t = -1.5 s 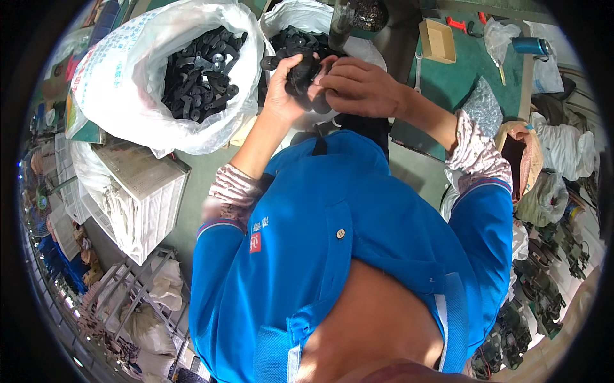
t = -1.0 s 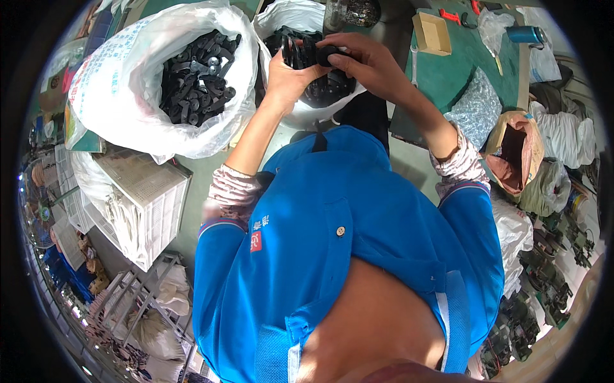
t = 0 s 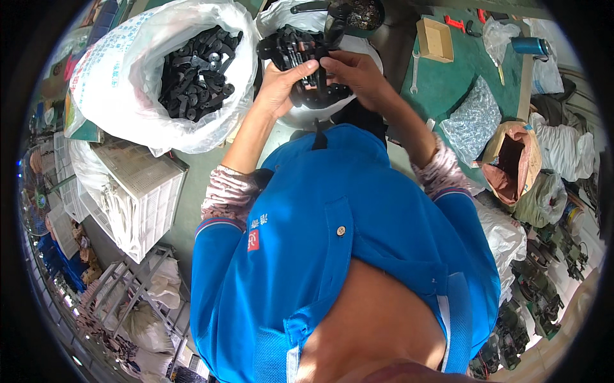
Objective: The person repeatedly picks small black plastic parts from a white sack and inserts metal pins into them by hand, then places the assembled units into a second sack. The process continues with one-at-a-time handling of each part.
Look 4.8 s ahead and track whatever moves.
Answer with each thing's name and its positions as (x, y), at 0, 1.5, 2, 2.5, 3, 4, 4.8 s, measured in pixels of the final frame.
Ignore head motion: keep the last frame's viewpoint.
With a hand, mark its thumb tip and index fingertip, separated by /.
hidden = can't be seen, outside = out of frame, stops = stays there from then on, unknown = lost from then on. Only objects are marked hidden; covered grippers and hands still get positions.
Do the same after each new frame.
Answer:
bunch of black plastic parts: (293, 56) (282, 57) (301, 65) (290, 63) (301, 54) (305, 69) hidden
black plastic hinged piece: hidden hidden (355, 50) (345, 12) (326, 9) hidden hidden
left hand: (315, 63)/(311, 53) (295, 55)/(297, 40) (314, 66)/(314, 56) (299, 56)/(302, 52) (306, 42)/(309, 41) (316, 70)/(321, 60) (296, 50)/(315, 52)
right hand: (327, 60)/(320, 61) (336, 45)/(336, 43) (354, 48)/(349, 41) (351, 14)/(344, 2) (329, 70)/(330, 65) outside/(342, 10) (335, 68)/(324, 59)

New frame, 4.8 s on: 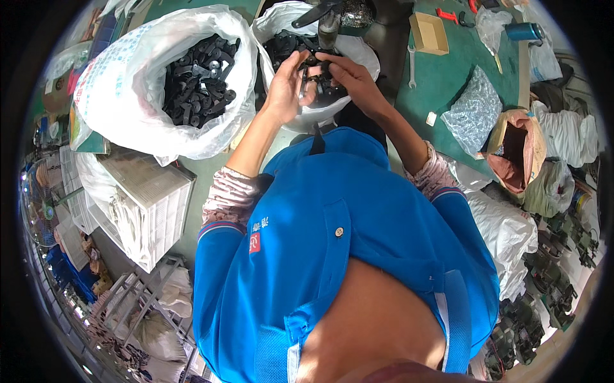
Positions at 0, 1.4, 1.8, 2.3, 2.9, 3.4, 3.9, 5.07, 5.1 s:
bunch of black plastic parts: hidden hidden hidden hidden (173, 66) (185, 88) (218, 88) (291, 92) (289, 93)
black plastic hinged piece: (313, 61) (336, 17) hidden hidden hidden hidden hidden hidden hidden
left hand: (293, 53)/(312, 54) (218, 69)/(209, 38) (211, 67)/(206, 42) (218, 75)/(218, 50) (191, 72)/(181, 71) (182, 86)/(186, 83) (210, 76)/(215, 73) (298, 86)/(303, 75) (296, 84)/(301, 74)
right hand: (331, 68)/(320, 60) (363, 37)/(355, 42) (332, 92)/(331, 81) (347, 98)/(344, 93) (333, 94)/(327, 90) (319, 98)/(313, 95) (248, 92)/(225, 95) (351, 4)/(347, 9) outside/(344, 8)

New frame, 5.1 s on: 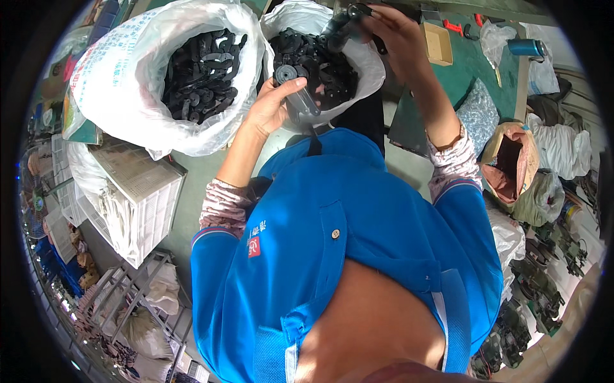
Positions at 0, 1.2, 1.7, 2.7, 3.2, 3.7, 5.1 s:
bunch of black plastic parts: (296, 92) (308, 87) (299, 78) (313, 74) (307, 69) (302, 65) (292, 49)
black plastic hinged piece: hidden (333, 71) (334, 14) hidden hidden hidden hidden
black plastic hinged piece: hidden hidden hidden hidden (331, 69) (338, 15) hidden
left hand: (304, 83)/(309, 74) (318, 86)/(320, 76) (302, 63)/(310, 56) (329, 85)/(326, 66) (326, 81)/(317, 61) (303, 60)/(310, 50) (298, 52)/(303, 44)
right hand: (367, 3)/(361, 12) (342, 68)/(338, 62) outside/(351, 11) (334, 72)/(326, 62) (337, 70)/(328, 61) outside/(354, 13) outside/(353, 17)

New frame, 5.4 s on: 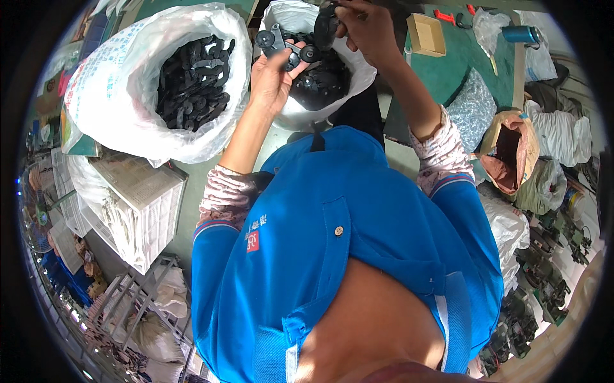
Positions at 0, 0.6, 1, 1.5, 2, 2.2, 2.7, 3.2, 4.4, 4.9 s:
bunch of black plastic parts: (284, 48) (291, 65) (289, 73) hidden hidden hidden hidden hidden hidden hidden
bunch of black plastic parts: hidden hidden hidden hidden hidden hidden hidden hidden (175, 84) (220, 56)
black plastic hinged piece: (327, 21) (309, 16) hidden hidden hidden hidden hidden hidden hidden hidden
black plastic hinged piece: hidden (365, 52) (361, 47) (357, 40) (329, 21) (330, 21) hidden hidden hidden hidden
black plastic hinged piece: hidden hidden hidden hidden hidden (277, 58) (298, 89) (314, 98) (327, 95) (315, 50)
left hand: (286, 50)/(293, 42) (299, 66)/(310, 66) (304, 75)/(315, 81) (281, 43)/(287, 47) (264, 71)/(262, 69) (277, 67)/(279, 64) (297, 95)/(298, 88) (221, 115)/(210, 72) (172, 76)/(174, 74) (232, 56)/(234, 44)
right hand: outside/(336, 15) (367, 51)/(371, 44) (343, 90)/(320, 76) (369, 46)/(364, 28) (338, 9)/(334, 11) (350, 32)/(348, 26) (328, 62)/(332, 33) (316, 110)/(308, 94) (327, 98)/(324, 90) (318, 50)/(304, 44)

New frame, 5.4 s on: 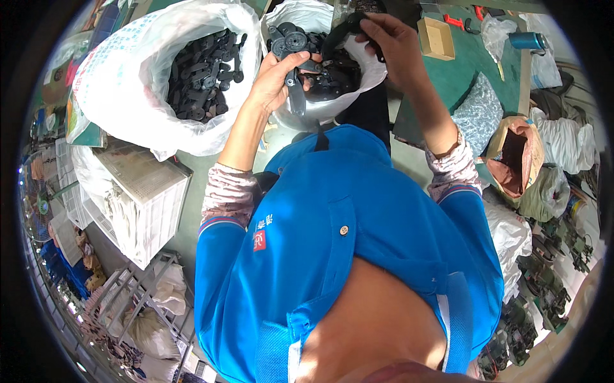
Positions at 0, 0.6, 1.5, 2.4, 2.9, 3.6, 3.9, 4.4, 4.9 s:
bunch of black plastic parts: (292, 53) (298, 53) (290, 73) (308, 66) (320, 85) (300, 52) (292, 39) (314, 60) hidden
black plastic hinged piece: (355, 25) (345, 11) hidden hidden hidden hidden hidden hidden hidden
black plastic hinged piece: hidden hidden (344, 43) (334, 9) hidden hidden hidden hidden hidden
black plastic hinged piece: hidden hidden hidden (349, 53) (336, 69) (333, 11) (333, 11) hidden hidden
black plastic hinged piece: hidden hidden hidden hidden hidden hidden (312, 66) (347, 64) (341, 51)
left hand: (305, 53)/(310, 52) (309, 60)/(314, 52) (303, 69)/(313, 64) (323, 60)/(323, 61) (348, 88)/(344, 82) (291, 27)/(300, 35) (282, 25)/(291, 29) (317, 60)/(324, 54) (329, 57)/(335, 58)
right hand: (363, 26)/(358, 18) (341, 42)/(338, 35) (359, 42)/(353, 37) (350, 59)/(354, 56) (344, 67)/(335, 54) (338, 30)/(334, 32) (316, 80)/(313, 78) (344, 73)/(345, 73) (352, 62)/(346, 68)

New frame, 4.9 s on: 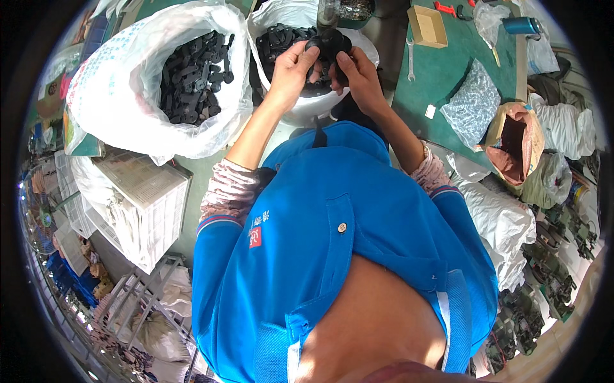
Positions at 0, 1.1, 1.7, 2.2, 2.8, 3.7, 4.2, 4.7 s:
bunch of black plastic parts: hidden hidden hidden hidden hidden (155, 80) (211, 72) (234, 66)
black plastic hinged piece: (329, 44) (296, 24) (293, 9) hidden hidden hidden hidden hidden
black plastic hinged piece: hidden (367, 48) (316, 69) (339, 43) (336, 12) hidden hidden hidden
left hand: (317, 51)/(324, 52) (279, 28)/(294, 28) (302, 65)/(306, 61) (301, 60)/(309, 57) (222, 83)/(208, 70) (168, 74)/(161, 74) (202, 71)/(210, 59) (227, 61)/(247, 46)
right hand: (341, 55)/(335, 61) (364, 54)/(359, 56) (321, 71)/(320, 69) (343, 44)/(338, 31) (354, 18)/(349, 12) (302, 69)/(301, 54) (259, 49)/(257, 39) (302, 24)/(298, 11)

